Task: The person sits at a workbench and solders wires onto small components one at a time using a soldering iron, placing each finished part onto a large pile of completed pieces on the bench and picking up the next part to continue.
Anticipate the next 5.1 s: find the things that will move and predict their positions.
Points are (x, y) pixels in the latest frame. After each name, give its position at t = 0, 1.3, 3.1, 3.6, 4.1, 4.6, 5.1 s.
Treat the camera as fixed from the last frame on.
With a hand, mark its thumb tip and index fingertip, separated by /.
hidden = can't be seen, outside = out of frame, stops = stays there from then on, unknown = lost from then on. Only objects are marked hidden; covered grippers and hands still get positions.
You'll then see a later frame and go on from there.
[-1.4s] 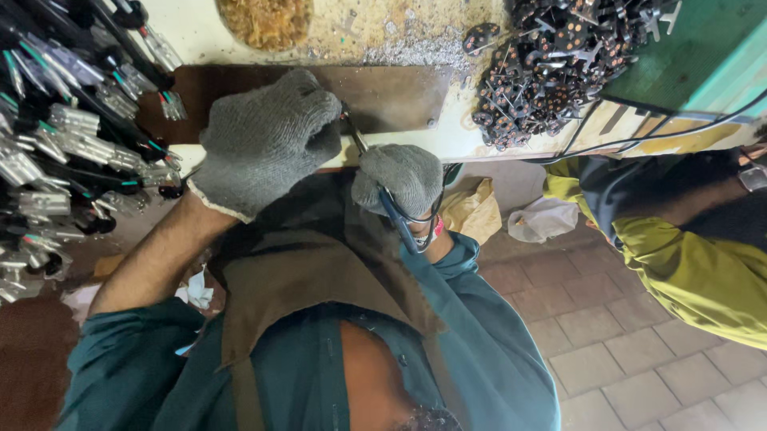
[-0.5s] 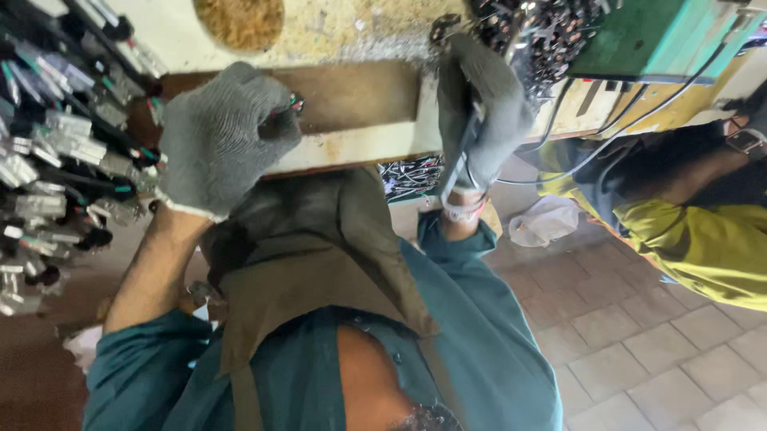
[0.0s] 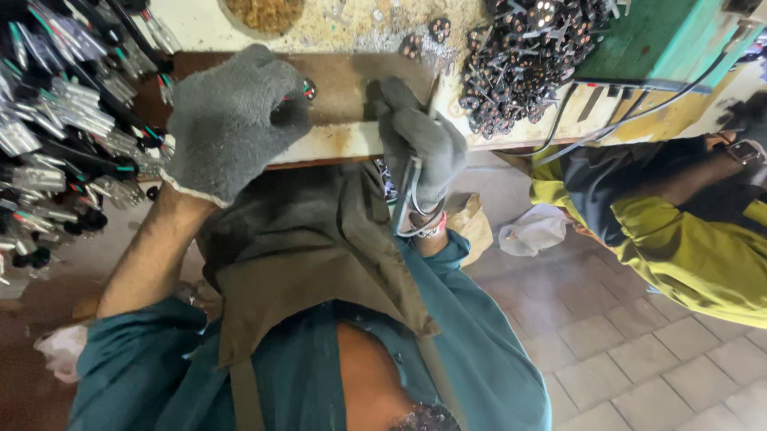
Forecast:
blue-handled soldering iron: (416, 162) (362, 159) (417, 144) (412, 128) (406, 133) (440, 152) (398, 172)
black cable with red and green wires: hidden hidden hidden hidden hidden (333, 148) (300, 110)
left hand: (296, 108)/(292, 99) (298, 114)/(289, 101) (459, 128)/(484, 77) outside (12, 138)/(3, 122) (301, 172)/(301, 150) (285, 121)/(277, 116)
right hand: (386, 111)/(405, 110) (349, 125)/(344, 105) (377, 128)/(403, 115) (379, 98)/(408, 85) (388, 98)/(401, 87) (386, 111)/(375, 106) (376, 127)/(379, 119)

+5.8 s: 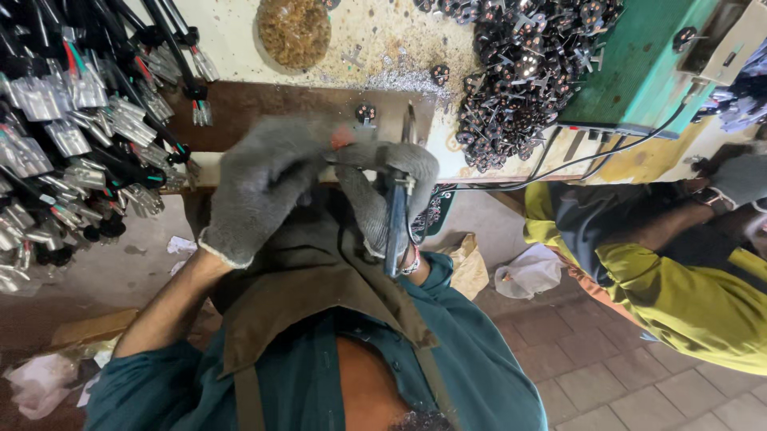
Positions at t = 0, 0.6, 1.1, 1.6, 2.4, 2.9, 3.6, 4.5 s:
blue-handled soldering iron: (399, 194) (394, 195) (405, 183) (420, 178) (377, 168) (393, 200) (383, 200) (380, 203)
black cable with red and green wires: (336, 142) (321, 146) (334, 159) (241, 110) (321, 127) (338, 125) hidden hidden
small round black component: (366, 114) (366, 114) (366, 114) (366, 114) (341, 120) stops
left hand: (319, 167)/(317, 147) (312, 157)/(306, 145) (326, 175)/(324, 166) (281, 107)/(271, 98) (310, 131)/(299, 121) (336, 136)/(329, 126) (338, 153)/(334, 129) (340, 153)/(331, 134)
right hand: (341, 169)/(380, 150) (334, 180)/(357, 162) (357, 168)/(381, 142) (374, 139)/(416, 127) (343, 137)/(366, 114) (375, 186)/(380, 170) (356, 185)/(367, 168) (356, 183)/(364, 166)

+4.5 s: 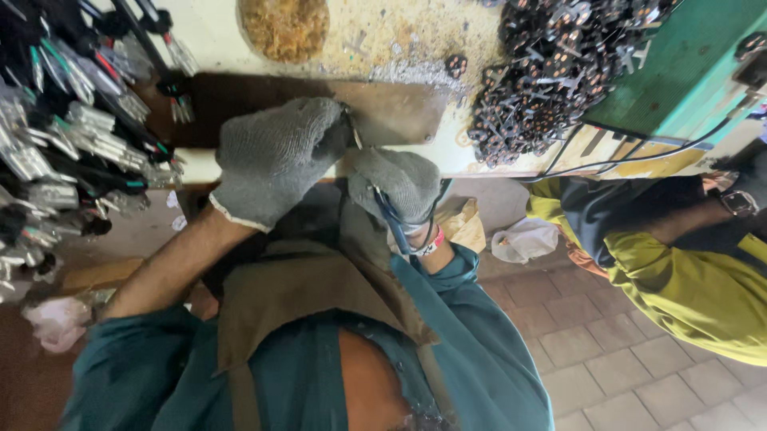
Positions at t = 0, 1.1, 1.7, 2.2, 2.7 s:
blue-handled soldering iron: (381, 198) (450, 178) (420, 197) (382, 155) (378, 182)
small round black component: (344, 109) (344, 107) (342, 116) (326, 106) (309, 96)
left hand: (340, 141)/(330, 119) (335, 129)/(337, 112) (332, 133)/(329, 125) (342, 133)/(325, 120) (307, 114)/(303, 103)
right hand: (356, 172)/(366, 159) (438, 158)/(427, 156) (395, 156)/(399, 150) (351, 131)/(369, 119) (331, 165)/(358, 137)

